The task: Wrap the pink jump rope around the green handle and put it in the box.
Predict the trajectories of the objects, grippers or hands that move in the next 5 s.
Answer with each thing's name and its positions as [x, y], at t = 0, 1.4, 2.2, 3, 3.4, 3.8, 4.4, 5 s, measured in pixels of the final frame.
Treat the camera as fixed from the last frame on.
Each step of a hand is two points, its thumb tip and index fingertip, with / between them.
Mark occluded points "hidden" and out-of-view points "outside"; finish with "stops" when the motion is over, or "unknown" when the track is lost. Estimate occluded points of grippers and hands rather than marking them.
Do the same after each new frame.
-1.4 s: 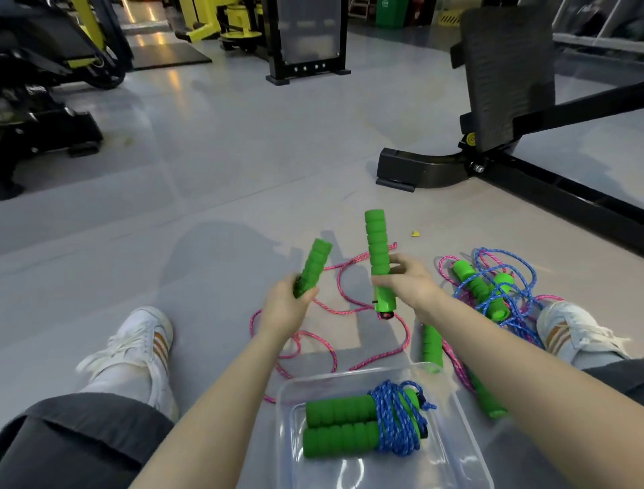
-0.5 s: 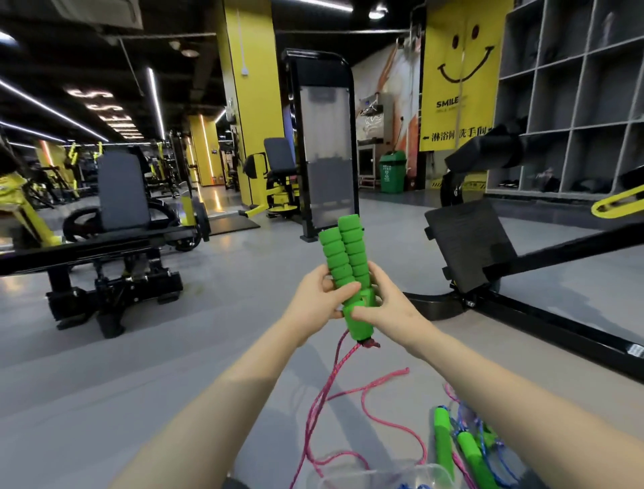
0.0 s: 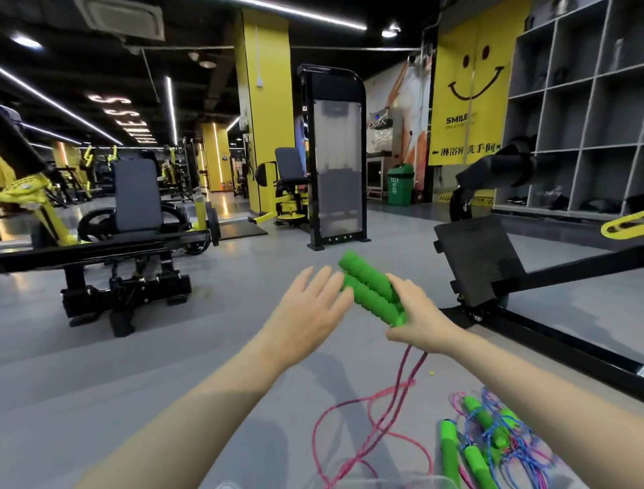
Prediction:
pink jump rope with green handles: [374, 292] [385, 392] [388, 395] [349, 320] [348, 333] [324, 255] [342, 323] [403, 368]
left hand: [336, 309]/[342, 288] [358, 401]/[382, 395] [356, 406]/[387, 400] [319, 347]/[345, 326] [319, 357]/[346, 340] [302, 283]/[322, 260] [320, 340]/[338, 333] [373, 376]/[395, 371]
right hand: [387, 331]/[377, 280] [414, 412]/[390, 377] [417, 416]/[387, 377] [388, 342]/[380, 350] [385, 354]/[383, 359] [381, 241]/[382, 247] [368, 331]/[376, 347] [399, 328]/[404, 334]

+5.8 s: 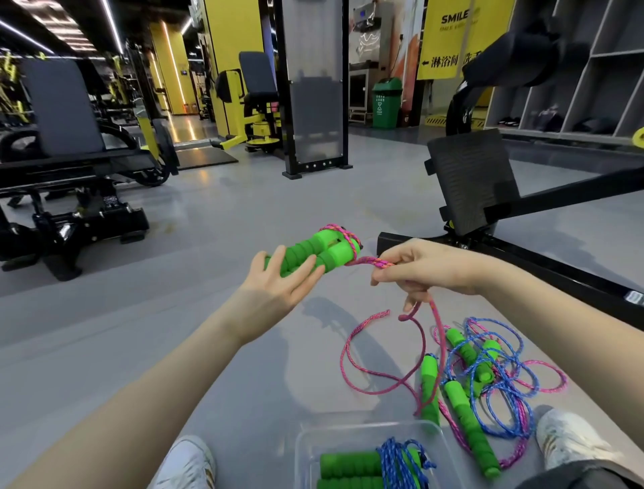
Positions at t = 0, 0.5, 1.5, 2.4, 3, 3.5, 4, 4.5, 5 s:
pink jump rope with green handles: [316, 253] [388, 315] [326, 283] [345, 245] [346, 293] [405, 289] [316, 244] [372, 319] [436, 312]
left hand: [287, 273]/[314, 261] [346, 327]/[377, 320] [299, 299]/[324, 290] [306, 269]/[337, 253] [317, 304]/[345, 295] [356, 306]/[387, 296] [287, 269]/[312, 247] [334, 326]/[365, 321] [381, 326]/[417, 319]
right hand: [370, 276]/[372, 287] [385, 234]/[399, 267] [382, 264]/[374, 278] [385, 293]/[373, 292] [369, 237]/[410, 262] [403, 254]/[401, 272] [369, 257]/[368, 283] [365, 252]/[401, 273] [388, 262]/[399, 292]

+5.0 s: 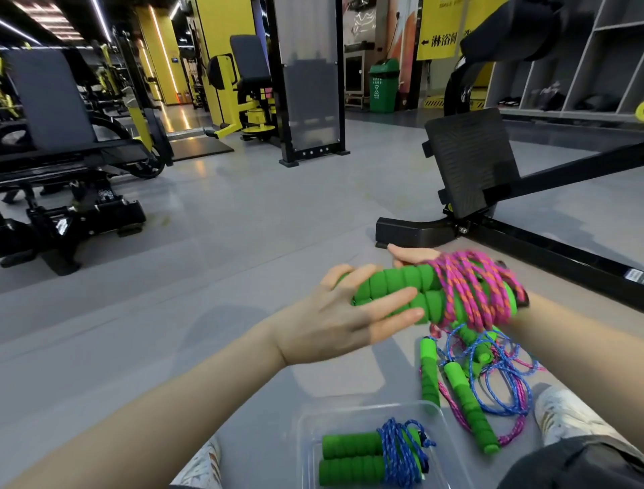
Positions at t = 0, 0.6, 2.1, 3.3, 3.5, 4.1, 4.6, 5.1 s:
pink jump rope with green handles: [433, 293] [334, 257] [367, 296] [381, 369] [392, 370] [400, 366] [371, 316] [382, 329]
left hand: [378, 309]/[413, 300] [306, 277]/[333, 262] [342, 305]/[370, 293] [341, 376]/[375, 367] [348, 368]/[381, 363] [359, 371]/[384, 353] [331, 352]/[368, 293] [386, 370]/[373, 310]
right hand: [385, 245]/[396, 274] [370, 284]/[361, 297] [391, 310]/[379, 266] [400, 389]/[387, 362] [407, 387]/[397, 379] [427, 307]/[395, 347] [436, 287]/[389, 308] [392, 306]/[381, 297]

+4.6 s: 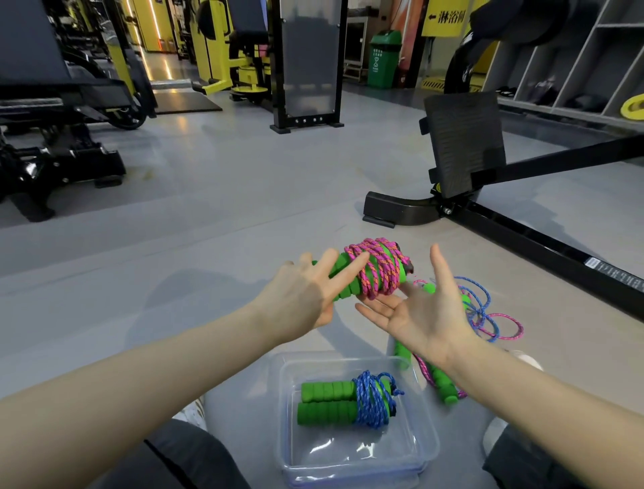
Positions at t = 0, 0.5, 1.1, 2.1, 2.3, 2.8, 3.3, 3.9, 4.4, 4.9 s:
pink jump rope with green handles: [360, 271] [371, 283] [380, 375] [369, 403] [362, 418] [355, 433] [356, 440] [360, 443] [360, 447] [352, 445]
left hand: [319, 303]/[360, 249] [371, 317]/[364, 265] [346, 370]/[375, 349] [335, 418]/[357, 390] [332, 438]/[352, 407] [319, 455]/[340, 420] [322, 454]/[358, 419] [335, 455]/[357, 422] [341, 455]/[345, 419] [339, 453]/[346, 407]
right hand: [424, 246]/[377, 266] [381, 264]/[370, 256] [357, 345]/[347, 320] [372, 435]/[348, 369] [366, 444]/[347, 383] [365, 453]/[343, 402] [371, 452]/[348, 410] [363, 414]/[339, 392] [361, 416]/[353, 395] [378, 455]/[362, 431]

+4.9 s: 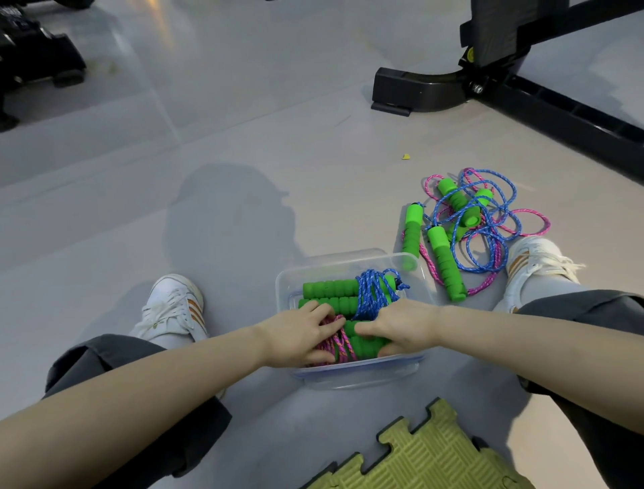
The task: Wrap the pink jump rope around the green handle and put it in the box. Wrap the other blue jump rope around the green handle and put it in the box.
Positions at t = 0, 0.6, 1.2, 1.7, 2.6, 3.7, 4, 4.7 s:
pink jump rope with green handles: [352, 342] [344, 324] stops
blue jump rope with green handles: [435, 251] [435, 251] [453, 228] [437, 146] [330, 22] [348, 53] [339, 59] [337, 67]
left hand: [339, 349]/[347, 308] [352, 305]/[352, 296] [427, 237]/[410, 225] [407, 174]/[410, 175] [331, 141]/[333, 101] [334, 144]/[357, 107] [326, 146]/[346, 112] [324, 151]/[351, 118]
right hand: [379, 350]/[363, 329] [384, 273]/[373, 277] [431, 252]/[449, 241] [413, 169]/[407, 167] [360, 25]/[369, 57] [367, 59]/[366, 99] [360, 68]/[362, 103] [364, 72]/[370, 108]

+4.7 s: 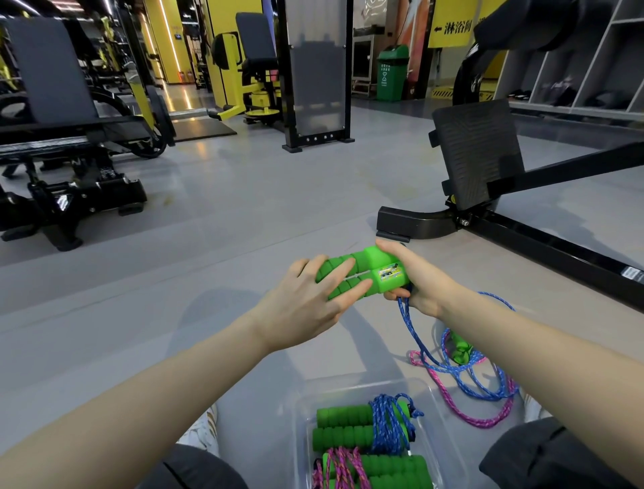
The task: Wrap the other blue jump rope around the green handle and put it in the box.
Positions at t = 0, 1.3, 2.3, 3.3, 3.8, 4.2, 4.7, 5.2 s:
blue jump rope with green handles: [360, 274] [281, 210] [318, 266] [329, 242] [357, 298] [412, 282] [323, 232] [370, 295]
left hand: [345, 297]/[365, 274] [252, 243]/[280, 218] [279, 287]/[317, 270] [298, 257]/[330, 246] [334, 303]/[361, 298] [371, 294]/[405, 288] [298, 245]/[328, 236] [337, 297]/[368, 295]
right hand: [372, 242]/[378, 265] [389, 122]/[379, 127] [333, 244]/[368, 269] [353, 279]/[347, 288] [361, 247]/[396, 269] [390, 240]/[393, 265] [383, 299]/[387, 300] [406, 241]/[386, 243]

